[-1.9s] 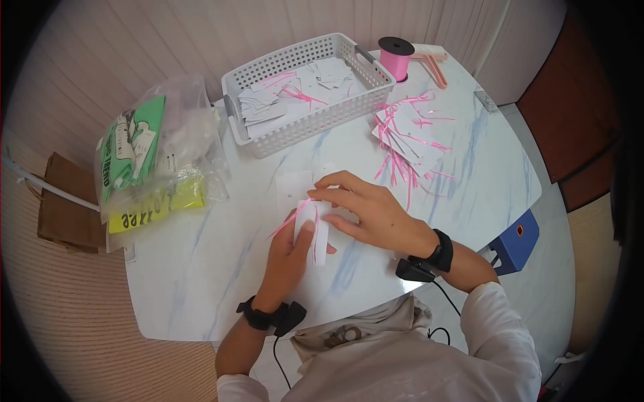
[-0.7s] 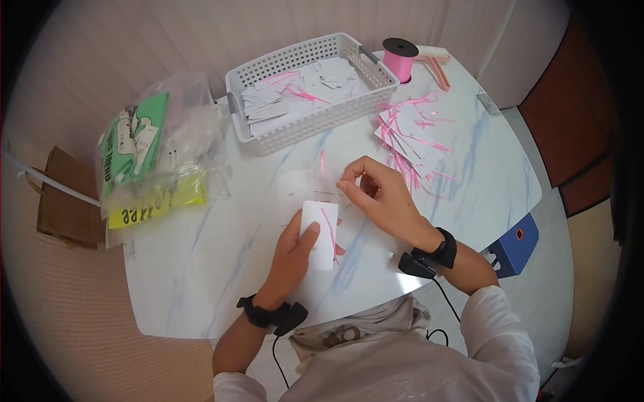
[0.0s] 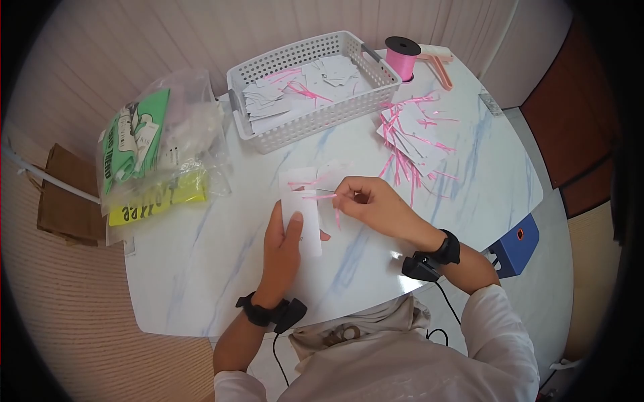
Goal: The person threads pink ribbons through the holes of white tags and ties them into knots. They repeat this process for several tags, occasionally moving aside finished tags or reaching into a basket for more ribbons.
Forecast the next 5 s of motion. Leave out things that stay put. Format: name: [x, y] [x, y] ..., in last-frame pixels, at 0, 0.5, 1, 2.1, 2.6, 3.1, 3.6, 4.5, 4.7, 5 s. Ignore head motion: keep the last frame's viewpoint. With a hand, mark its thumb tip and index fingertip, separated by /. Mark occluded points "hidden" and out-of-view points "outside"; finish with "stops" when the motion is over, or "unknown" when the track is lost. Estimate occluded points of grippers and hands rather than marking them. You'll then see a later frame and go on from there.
bunch of white tags: [304, 222] [317, 229] [331, 241] [342, 254] [337, 253] [321, 257] [346, 234] [325, 236] [325, 237] [330, 243]
pink ribbon strip: [324, 197] [336, 187] [305, 206] [308, 216] [321, 207] [324, 217] [328, 209] [325, 208] [318, 204] [320, 212]
left hand: [301, 213]/[308, 203] [313, 220]/[321, 203] [306, 213]/[310, 204] [317, 223]/[317, 211] [310, 216]/[312, 214] [300, 217]/[299, 224] [308, 216]/[315, 213] [327, 228]/[334, 219] [326, 226]/[333, 218] [333, 237]/[332, 224]
right hand: [336, 206]/[339, 210] [347, 178]/[344, 192] [331, 221]/[321, 217] [329, 223]/[327, 223] [327, 218]/[328, 219] [326, 220]/[326, 223] [329, 207]/[328, 214] [334, 205]/[329, 203] [334, 209]/[326, 202] [331, 218]/[327, 212]

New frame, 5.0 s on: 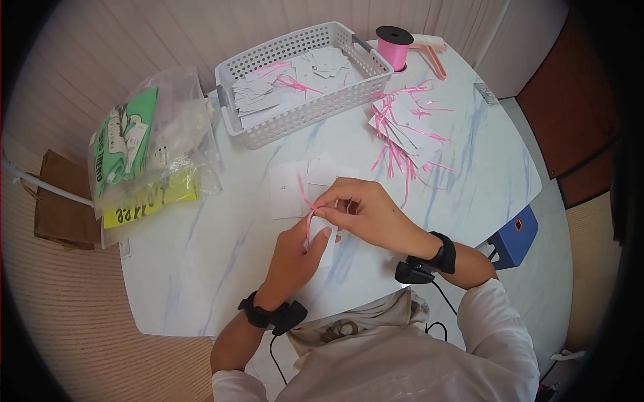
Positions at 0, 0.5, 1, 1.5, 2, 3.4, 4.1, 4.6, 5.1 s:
bunch of white tags: [323, 239] [322, 233] [320, 236] [322, 253] [316, 240] [313, 229] [328, 239] [333, 233] [315, 227]
pink ribbon strip: [311, 208] [319, 201] [321, 201] [315, 208] [314, 212] [316, 201] [320, 209] [316, 220] [328, 203]
left hand: [326, 233]/[324, 219] [327, 233]/[326, 209] [328, 232]/[324, 209] [306, 218]/[303, 195] [302, 218]/[306, 223] [310, 219]/[304, 198] [303, 213]/[311, 206] [308, 216]/[311, 212] [301, 212]/[306, 212]
right hand: [321, 213]/[317, 208] [322, 204]/[320, 208] [321, 207]/[319, 214] [321, 219]/[319, 221] [329, 193]/[325, 202] [329, 212]/[314, 194] [324, 208]/[318, 202] [321, 214]/[315, 211] [325, 205]/[319, 204]

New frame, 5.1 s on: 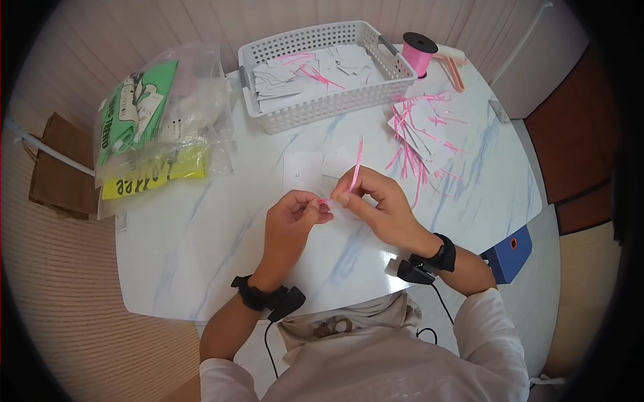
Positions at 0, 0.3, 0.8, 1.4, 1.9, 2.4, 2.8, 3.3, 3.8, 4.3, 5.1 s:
bunch of white tags: [324, 219] [323, 222] [327, 213] [419, 122] [421, 130] stops
pink ribbon strip: [340, 197] [339, 206] [311, 233] [406, 113] stops
large white tag: [302, 173] [302, 173] [302, 173] [302, 173] [299, 181] [295, 183] [313, 171] [333, 203] stops
small white tag: [338, 164] [338, 164] [338, 164] [338, 164] [335, 168] [339, 149] [317, 182] [331, 202] stops
left hand: [315, 202]/[320, 202] [316, 201]/[323, 205] [295, 215]/[327, 200] [306, 181]/[285, 184] [305, 200]/[275, 183] [293, 192]/[278, 186] [312, 181]/[313, 166] [336, 201]/[338, 197] [332, 198]/[336, 199] stops
right hand: [344, 196]/[338, 194] [339, 209]/[332, 209] [341, 219]/[323, 182] [426, 120]/[440, 92] [359, 173]/[367, 167] [368, 159]/[370, 160] [337, 183]/[343, 181] [348, 182]/[346, 179] [350, 183]/[337, 180] stops

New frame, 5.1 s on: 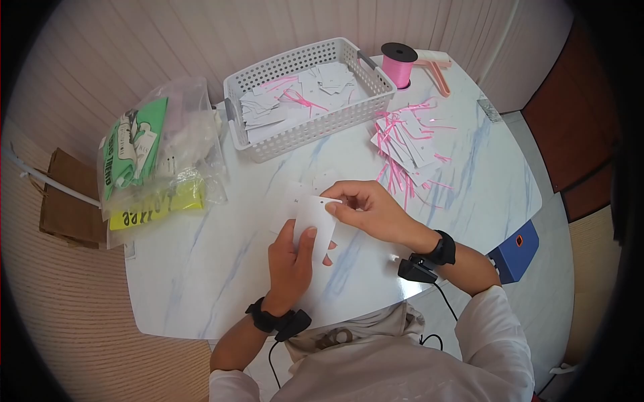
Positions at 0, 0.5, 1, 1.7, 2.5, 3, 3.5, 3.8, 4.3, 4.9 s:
large white tag: [315, 227] [314, 228] [314, 228] [314, 229] [313, 228] [307, 232] [288, 218] [285, 217] [267, 215] [284, 231]
small white tag: [318, 224] [317, 225] [317, 225] [316, 226] [316, 225] [304, 230] [277, 219] [272, 219] hidden hidden
pink ribbon strip: hidden hidden hidden hidden hidden [298, 100] [298, 100] [290, 99] [259, 49] [314, 216]
left hand: [312, 225]/[317, 225] [310, 226]/[317, 227] [311, 226]/[317, 226] [310, 227]/[316, 227] [310, 227]/[317, 228] [295, 222]/[317, 218] [271, 217]/[297, 213] [268, 216]/[294, 211] [249, 210]/[276, 201] [263, 216]/[296, 202]
right hand: [328, 209]/[317, 205] [329, 209]/[317, 205] [329, 210]/[317, 205] [329, 210]/[316, 205] [327, 210]/[319, 206] [311, 212]/[309, 210] [291, 99]/[294, 93] [289, 99]/[293, 95] [272, 60]/[274, 69] [321, 219]/[323, 226]

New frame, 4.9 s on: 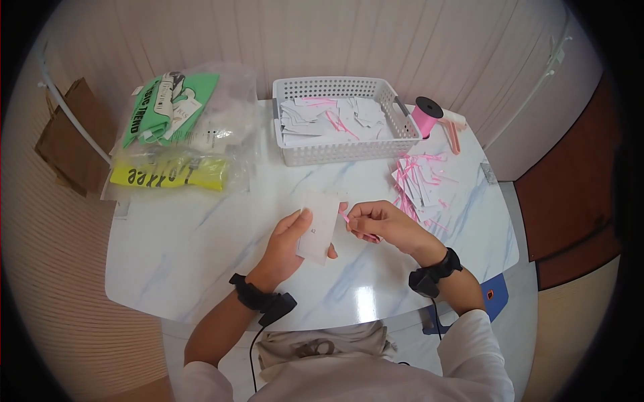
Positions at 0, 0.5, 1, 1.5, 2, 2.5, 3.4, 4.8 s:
large white tag: [317, 228] [321, 226] [322, 229] [330, 235] [332, 238] [333, 237] [333, 235] [325, 235]
left hand: [307, 208]/[333, 206] [309, 211]/[334, 208] [309, 213]/[334, 211] [325, 223]/[341, 222] [329, 227]/[342, 227] [329, 229]/[341, 227] [328, 228]/[339, 226] [321, 223]/[329, 215]
right hand: [351, 225]/[351, 232] [344, 219]/[347, 186] [346, 213]/[346, 204] [353, 220]/[360, 217] [348, 225]/[356, 222] [346, 224]/[350, 219] [348, 221]/[347, 214] [342, 222]/[344, 216]

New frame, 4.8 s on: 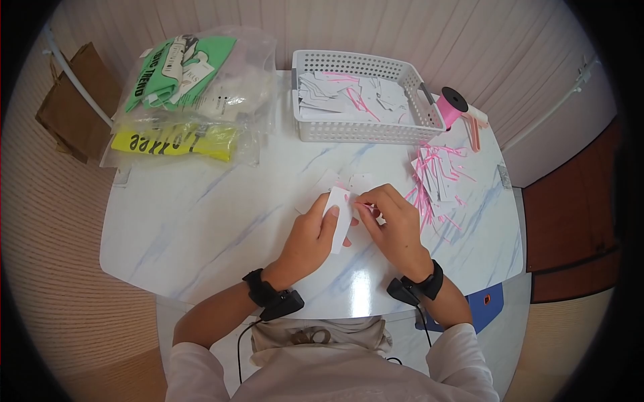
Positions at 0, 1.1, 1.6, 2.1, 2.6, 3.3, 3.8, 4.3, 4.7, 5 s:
large white tag: [338, 220] [354, 233] [342, 224] [346, 230] [342, 240] [339, 234] [339, 228] [337, 236] [334, 240] [341, 235]
pink ribbon strip: [357, 203] [366, 213] [336, 206] [353, 209] [348, 210] [335, 205] [340, 204] [342, 212] [337, 212] [346, 197]
left hand: [336, 208]/[344, 199] [351, 224]/[359, 211] [339, 206]/[353, 202] [346, 215]/[359, 208] [348, 220]/[350, 194] [337, 206]/[343, 200] [333, 206]/[334, 207] [339, 211]/[338, 211] [336, 211]/[339, 204] [337, 204]/[339, 197]
right hand: [359, 208]/[361, 202] [392, 171]/[387, 175] [385, 181]/[382, 170] [362, 204]/[361, 200] [357, 208]/[356, 201] [353, 212]/[351, 210] [353, 210]/[351, 211] [354, 212]/[354, 211] [343, 227]/[342, 221] [349, 214]/[347, 214]

